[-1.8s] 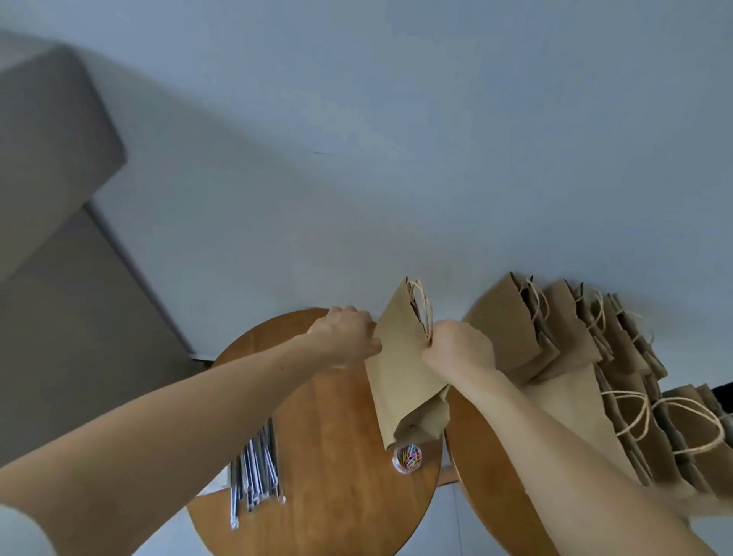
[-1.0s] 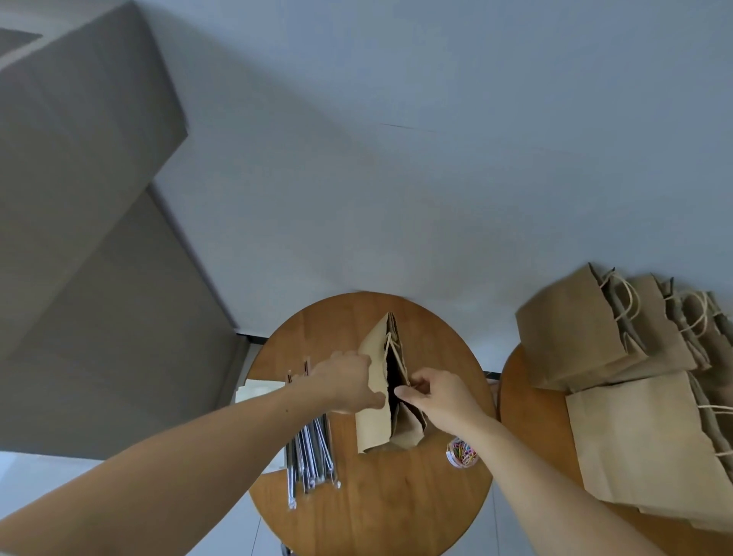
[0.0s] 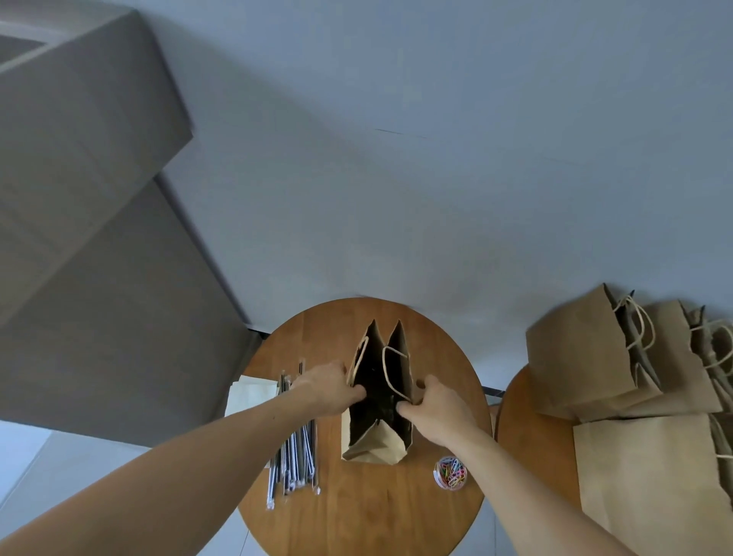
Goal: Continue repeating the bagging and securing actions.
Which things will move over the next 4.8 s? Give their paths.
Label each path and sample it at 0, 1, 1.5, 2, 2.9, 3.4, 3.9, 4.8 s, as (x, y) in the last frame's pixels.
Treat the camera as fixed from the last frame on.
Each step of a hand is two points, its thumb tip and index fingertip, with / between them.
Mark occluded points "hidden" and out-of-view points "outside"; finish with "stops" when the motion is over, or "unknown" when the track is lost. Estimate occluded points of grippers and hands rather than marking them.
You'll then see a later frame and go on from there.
brown paper bag: (377, 395) (358, 398) (358, 398) (358, 398) (358, 398) (358, 398) (358, 398) (381, 397)
clear lidded plastic cup: hidden outside outside outside outside (394, 279) (380, 301) (372, 381)
left hand: (364, 386)/(346, 380) (160, 236)/(136, 185) outside outside outside (339, 310)/(334, 266) (360, 403)/(359, 345) (337, 376)/(335, 386)
right hand: (396, 401)/(413, 384) (215, 245)/(231, 202) outside outside outside (376, 281)/(400, 220) (369, 312)/(390, 257) (369, 405)/(364, 343)

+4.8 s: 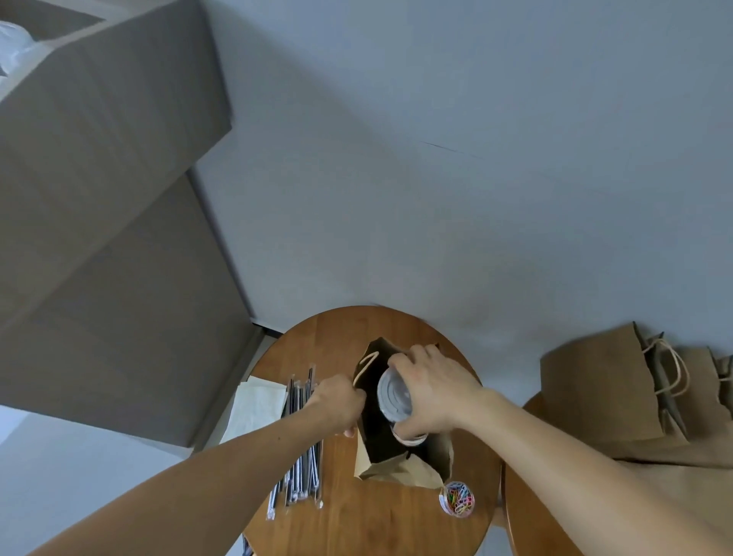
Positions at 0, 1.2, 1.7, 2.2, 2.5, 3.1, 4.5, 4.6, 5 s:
clear lidded plastic cup: (400, 405) (388, 418) (390, 425) stops
white paper napkin: (253, 415) (253, 415) (253, 415) (253, 415) (253, 415) (252, 421) (295, 372) (299, 362) (311, 347)
wrapped black straw: hidden hidden hidden hidden hidden (275, 441) (299, 386) (300, 374) (308, 355)
left hand: (357, 391)/(354, 402) (371, 390)/(364, 394) (327, 360)/(328, 335) (249, 363)/(253, 364) (236, 385)/(244, 379) (235, 387)/(242, 382) (281, 363)/(286, 367) (288, 356)/(295, 357) (310, 335)/(315, 331)
right hand: (395, 429)/(391, 362) (384, 410)/(390, 406) (388, 326)/(381, 319) (275, 416)/(288, 426) (270, 431)/(281, 442) (265, 429)/(272, 435) (295, 410)/(295, 405) (294, 399)/(295, 394) (317, 356)/(336, 346)

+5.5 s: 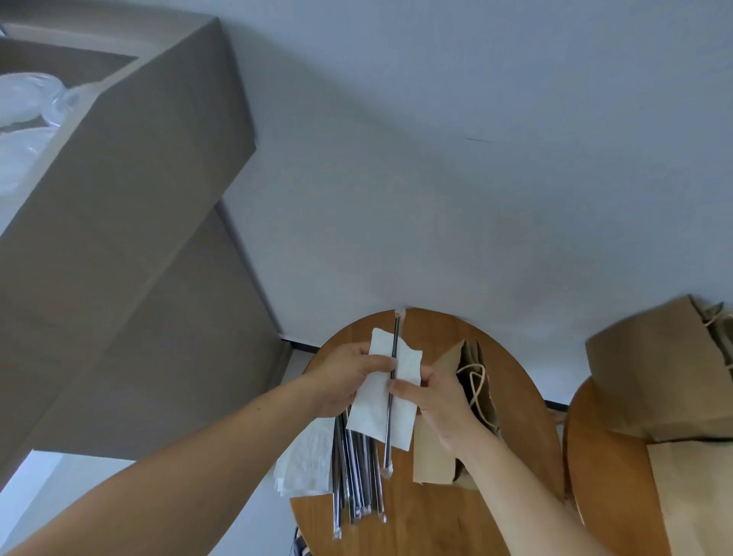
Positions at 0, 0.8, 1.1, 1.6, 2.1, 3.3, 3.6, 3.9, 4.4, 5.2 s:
brown paper bag: (458, 413) (462, 433) (463, 441) (470, 425) (470, 420) (460, 415) (460, 420) (468, 417) (471, 409) (475, 405)
white paper napkin: (387, 387) (486, 311) (450, 338) (437, 408) (442, 426) hidden hidden hidden hidden hidden
wrapped black straw: (392, 392) (487, 306) (450, 353) (446, 419) (451, 427) hidden hidden hidden hidden hidden
left hand: (396, 362)/(401, 357) (454, 399)/(441, 403) (416, 388)/(419, 416) (412, 390)/(415, 412) (419, 395)/(421, 421) (509, 459)/(482, 424) (464, 424)/(464, 438) (454, 388)/(457, 405) (466, 375)/(465, 376) (461, 371)/(460, 372)
right hand: (387, 382)/(384, 372) (483, 310)/(484, 315) (450, 345)/(450, 345) (446, 412)/(441, 412) (450, 410)/(450, 407) (489, 381)/(462, 400) (492, 395)/(476, 398) (497, 385)/(493, 356) (495, 381)/(501, 381) (534, 501)/(542, 516)

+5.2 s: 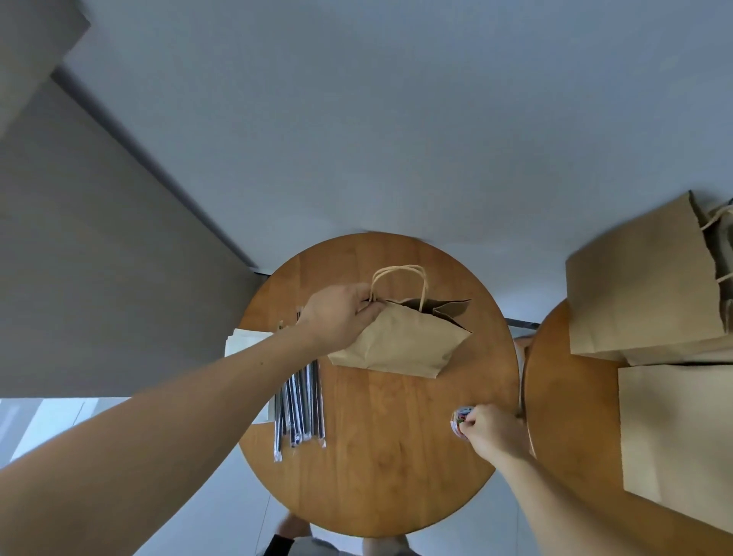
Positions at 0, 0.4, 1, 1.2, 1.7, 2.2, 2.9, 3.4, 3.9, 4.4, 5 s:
brown paper bag: (401, 336) (402, 339) (403, 341) (402, 342) (390, 343) (384, 341) (385, 340) (385, 340) (384, 336) (387, 336) (361, 292)
yellow paper clip: hidden hidden hidden (471, 409) (417, 335) (392, 298) (392, 298) (390, 304) (392, 304) (390, 303) (361, 229)
left hand: (380, 299)/(384, 300) (380, 303)/(385, 303) (380, 305)/(384, 307) (381, 305)/(384, 307) (381, 303)/(383, 304) (387, 301)/(378, 307) (387, 295)/(381, 302) (382, 296)/(374, 307) (360, 305)/(360, 275) (332, 311)/(336, 310) (287, 258)/(295, 249)
right hand: (474, 427)/(478, 442) (466, 421)/(474, 438) (467, 412)/(468, 417) (478, 403)/(481, 409) (419, 340)/(416, 332) (398, 294)/(398, 291) (399, 297)/(394, 292) (390, 303)/(394, 298) (431, 303)/(446, 279) (449, 320)/(450, 308) (445, 235)/(442, 244)

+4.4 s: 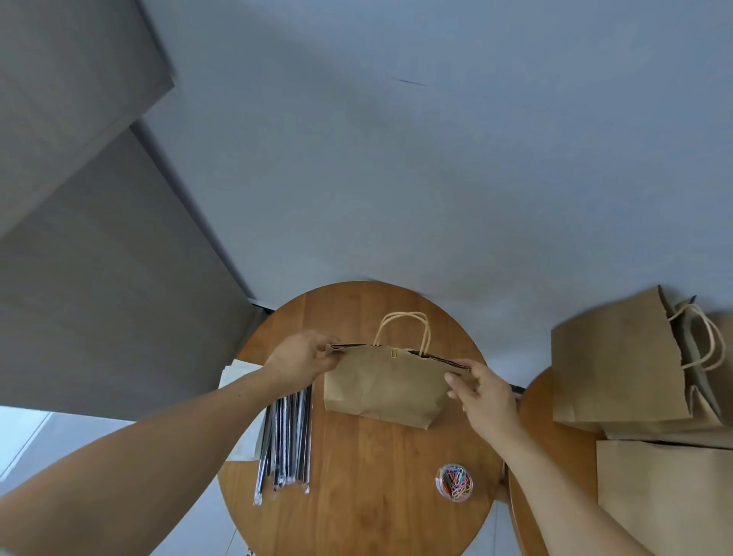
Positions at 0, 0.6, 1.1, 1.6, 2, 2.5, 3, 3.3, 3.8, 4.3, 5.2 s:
brown paper bag: (389, 384) (380, 337) (260, 231) outside hidden outside outside outside outside outside outside
yellow paper clip: (394, 353) (383, 286) (174, 71) hidden hidden hidden outside outside outside outside hidden
left hand: (340, 354)/(343, 354) (314, 302)/(322, 295) (13, 129)/(48, 165) unknown
right hand: (447, 375)/(448, 364) (454, 300)/(451, 307) (360, 94)/(369, 113) unknown

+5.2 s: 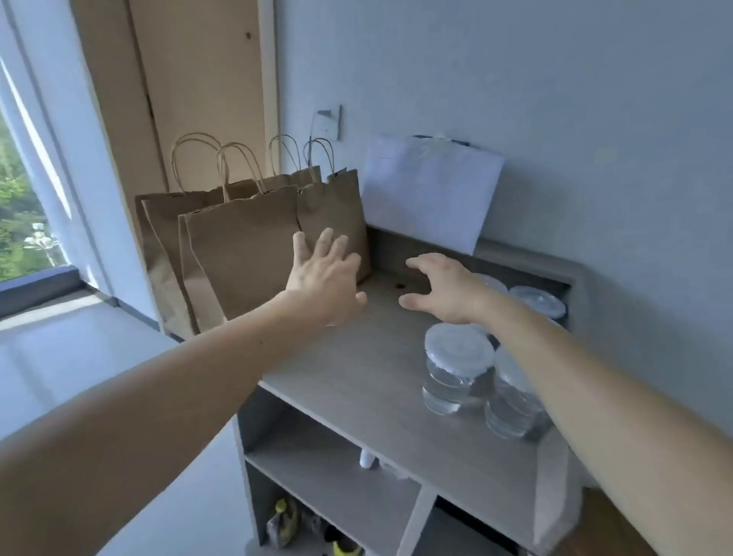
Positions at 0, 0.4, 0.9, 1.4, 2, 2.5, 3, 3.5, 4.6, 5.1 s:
left hand: (363, 291)/(352, 260) (639, 347)/(615, 300) outside outside outside outside outside outside outside outside
right hand: (400, 298)/(408, 258) (700, 393)/(714, 342) outside outside outside outside outside outside outside outside

